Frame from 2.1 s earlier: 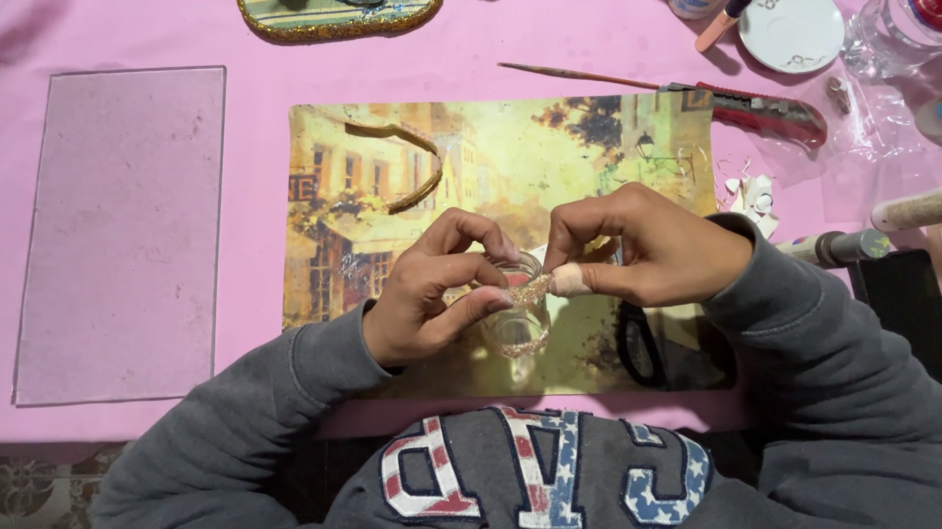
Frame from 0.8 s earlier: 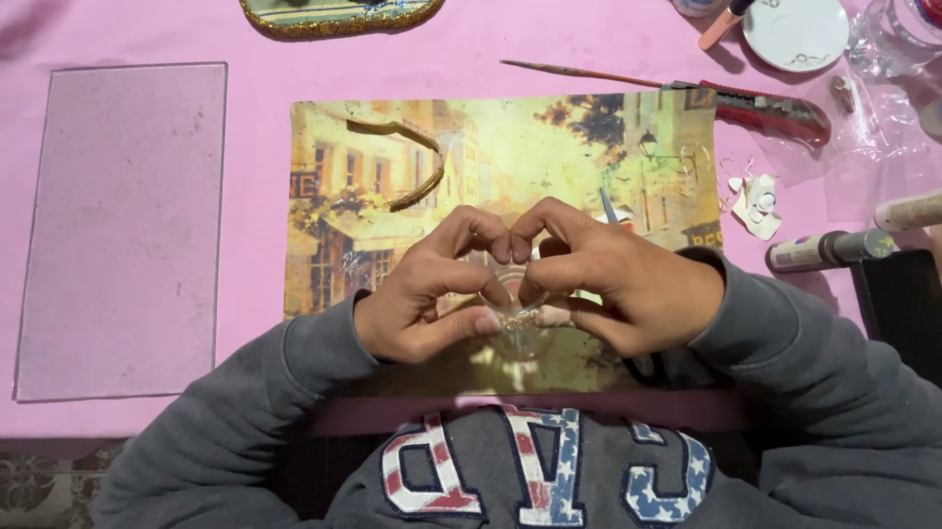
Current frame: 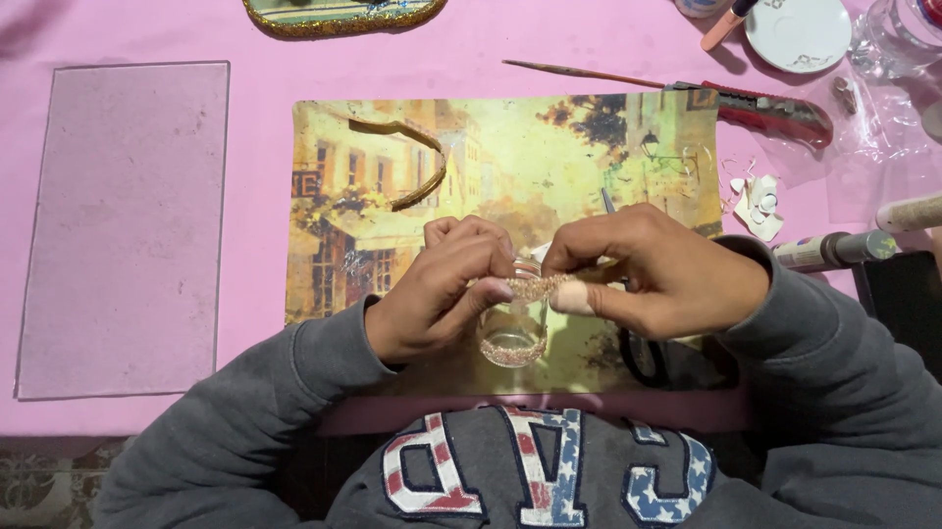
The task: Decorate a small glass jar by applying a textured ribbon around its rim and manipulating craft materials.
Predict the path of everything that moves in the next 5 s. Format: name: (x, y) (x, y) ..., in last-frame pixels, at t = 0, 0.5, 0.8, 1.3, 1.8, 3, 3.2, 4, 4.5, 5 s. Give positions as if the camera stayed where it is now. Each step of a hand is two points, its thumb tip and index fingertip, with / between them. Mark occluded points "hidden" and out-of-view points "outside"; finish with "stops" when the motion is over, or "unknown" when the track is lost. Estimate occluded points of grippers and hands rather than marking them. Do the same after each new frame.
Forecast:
small glass jar with glitter band: (514, 313) (505, 303) (496, 278) (503, 288) (506, 290) (508, 286) (507, 288) (509, 292) (517, 286) (517, 249)
gold glitter textured ribbon: (533, 287) (522, 274) (514, 261) (506, 250) (507, 252) (516, 261) (514, 263) (515, 267) (516, 265) (520, 238)
left hand: (504, 288)/(498, 294) (508, 268)/(500, 279) (502, 261)/(499, 260) (499, 261)/(491, 246) (502, 258)/(499, 249) (499, 256)/(505, 256) (499, 259)/(503, 259) (500, 256)/(510, 258) (500, 252)/(511, 237) (476, 229)/(467, 204)
right hand: (551, 300)/(550, 294) (536, 269)/(549, 293) (525, 252)/(529, 268) (521, 243)/(529, 255) (520, 245)/(532, 264) (537, 254)/(541, 254) (534, 258)/(539, 253) (523, 256)/(517, 257) (527, 255)/(528, 256) (544, 234)/(543, 235)

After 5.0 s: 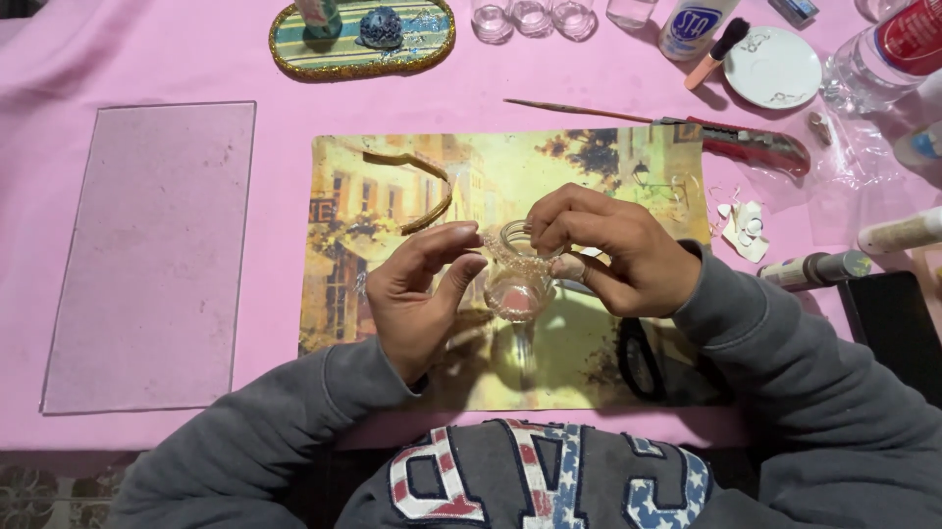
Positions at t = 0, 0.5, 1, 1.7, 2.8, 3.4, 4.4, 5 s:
small glass jar with glitter band: (518, 275) (518, 276) (516, 274) (519, 272) (508, 277) (494, 280) (496, 290) (496, 293)
gold glitter textured ribbon: (521, 264) (521, 267) (519, 266) (522, 266) (503, 284) (513, 265) (550, 308) (540, 300)
left hand: (479, 256)/(471, 232) (492, 271)/(491, 253) (490, 260)/(488, 246) (509, 266)/(493, 231) (501, 289)/(506, 234) (469, 253)/(498, 233) (483, 269)/(506, 247) (477, 268)/(506, 246)
right hand: (544, 261)/(543, 261) (542, 262)/(544, 262) (535, 264)/(540, 263) (526, 262)/(535, 261) (517, 284)/(518, 279) (534, 245)/(523, 235) (563, 301)/(532, 307) (553, 284)/(561, 313)

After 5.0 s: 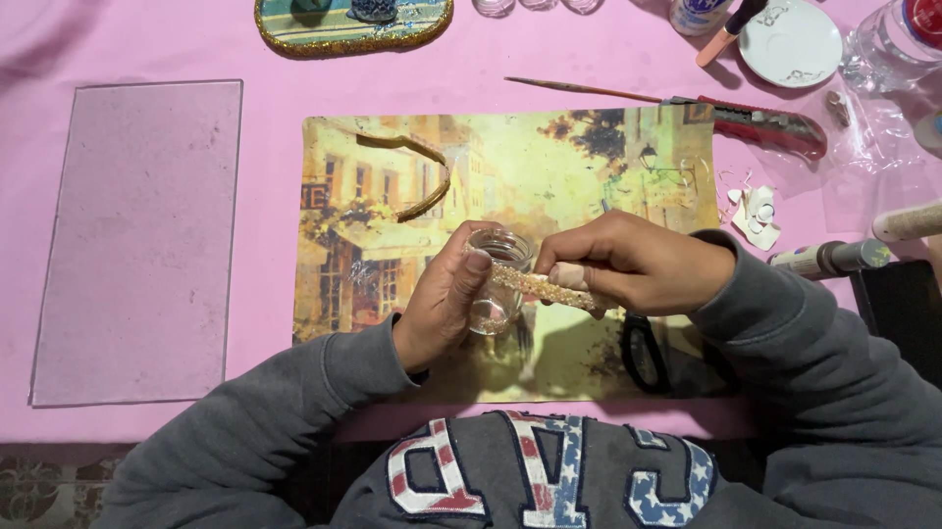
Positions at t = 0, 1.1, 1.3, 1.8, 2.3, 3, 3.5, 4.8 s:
gold glitter textured ribbon: (542, 288) (534, 258) (527, 260) (521, 269) (521, 271) (519, 268) stops
left hand: (477, 255)/(507, 232) (466, 240)/(505, 235) (470, 240)/(504, 242) (473, 244)/(508, 236) (481, 248)/(509, 242) (482, 248)/(506, 235) (483, 241)/(514, 235) (506, 269)/(512, 217)
right hand: (555, 271)/(563, 301) (626, 249)/(617, 253) (604, 239)/(575, 244) (543, 273)/(528, 250) (543, 283)/(528, 263) (533, 266)/(540, 272) (534, 264)/(538, 240) (529, 268)/(532, 266)

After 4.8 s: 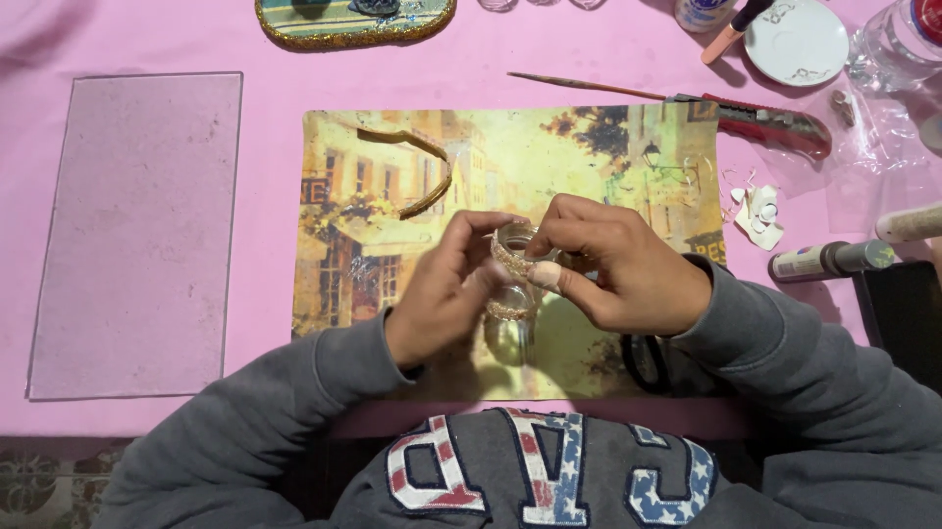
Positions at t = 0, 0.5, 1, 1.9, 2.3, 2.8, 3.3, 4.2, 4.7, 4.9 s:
small glass jar with glitter band: (514, 273) (512, 270) (500, 277) (498, 283) (500, 289) (501, 299) (499, 300) (499, 293) (493, 297) (489, 296)
gold glitter textured ribbon: (514, 266) (503, 285) (519, 283) (538, 314) (535, 305) (538, 280) (535, 276) (528, 289) (520, 302) (516, 306)
left hand: (508, 267)/(513, 215) (530, 318)/(521, 205) (513, 293)/(503, 191) (517, 318)/(520, 208) (504, 313)/(520, 215) (501, 303)/(525, 229) (501, 296)/(520, 222) (513, 314)/(524, 231) (505, 333)/(518, 231) (517, 342)/(519, 230)
right hand: (530, 266)/(533, 264) (517, 287)/(531, 285) (551, 239)/(527, 233) (550, 302)/(555, 289) (561, 293)/(545, 279) (564, 240)/(550, 238) (571, 218)/(564, 218) (535, 262)/(541, 268) (531, 281)/(535, 266) (521, 285)/(526, 262)

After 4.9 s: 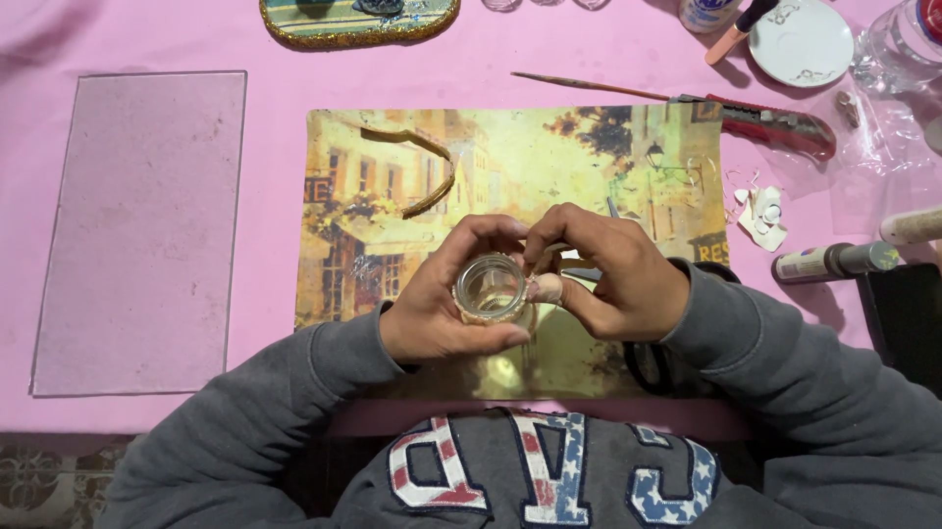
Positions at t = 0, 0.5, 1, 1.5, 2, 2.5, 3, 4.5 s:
small glass jar with glitter band: (492, 294) (487, 307) (489, 307) (490, 308) (485, 269) (480, 274) (479, 270) (480, 266)
left hand: (519, 340)/(521, 228) (499, 331)/(528, 231) (500, 316)/(525, 229) (507, 349)/(528, 226) (516, 320)/(505, 189) (513, 315)/(495, 219) (521, 314)/(509, 246) (522, 312)/(502, 212)
right hand: (523, 284)/(528, 260) (538, 292)/(535, 274) (527, 275)/(529, 260) (521, 283)/(525, 264) (552, 330)/(550, 316) (559, 310)/(550, 314) (543, 324)/(556, 329) (528, 315)/(514, 293)

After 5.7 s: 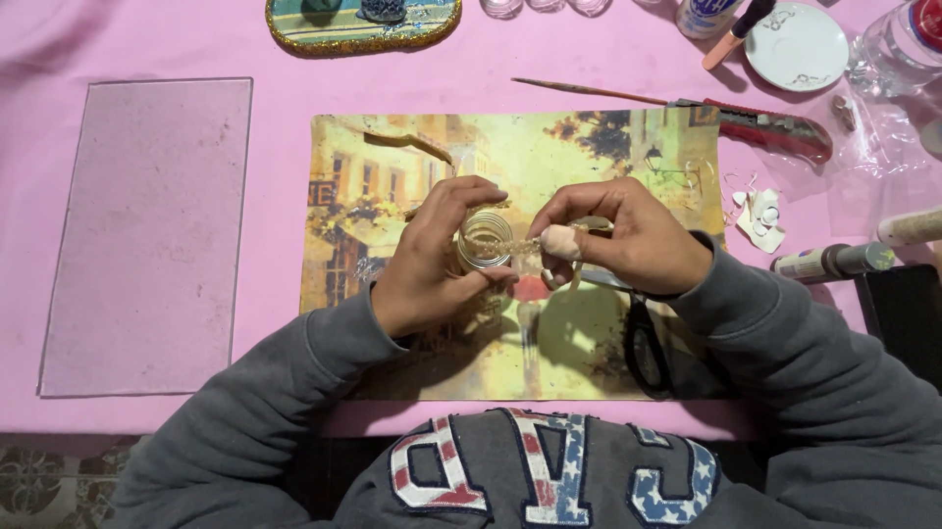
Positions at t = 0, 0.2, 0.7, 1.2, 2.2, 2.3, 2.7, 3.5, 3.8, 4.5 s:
gold glitter textured ribbon: (523, 245) (566, 209) (513, 192) (550, 243) (523, 175) (533, 171) (544, 181) (511, 203) (510, 201) (485, 165)
left hand: (516, 272)/(504, 194) (510, 266)/(488, 163) (487, 250)/(478, 212) (510, 253)/(515, 259) (532, 158)/(557, 142) (541, 162)/(564, 148) (527, 144)/(542, 134) (457, 132)/(496, 147) (454, 132)/(490, 150) (420, 107)/(463, 88)
right hand: (541, 238)/(532, 244) (587, 191)/(570, 193) (575, 186)/(556, 173) (596, 219)/(558, 222) (553, 186)/(540, 174) (562, 176)/(542, 164) (539, 205)/(520, 171) (505, 188)/(512, 200) (506, 182)/(502, 180) (514, 174)/(508, 208)

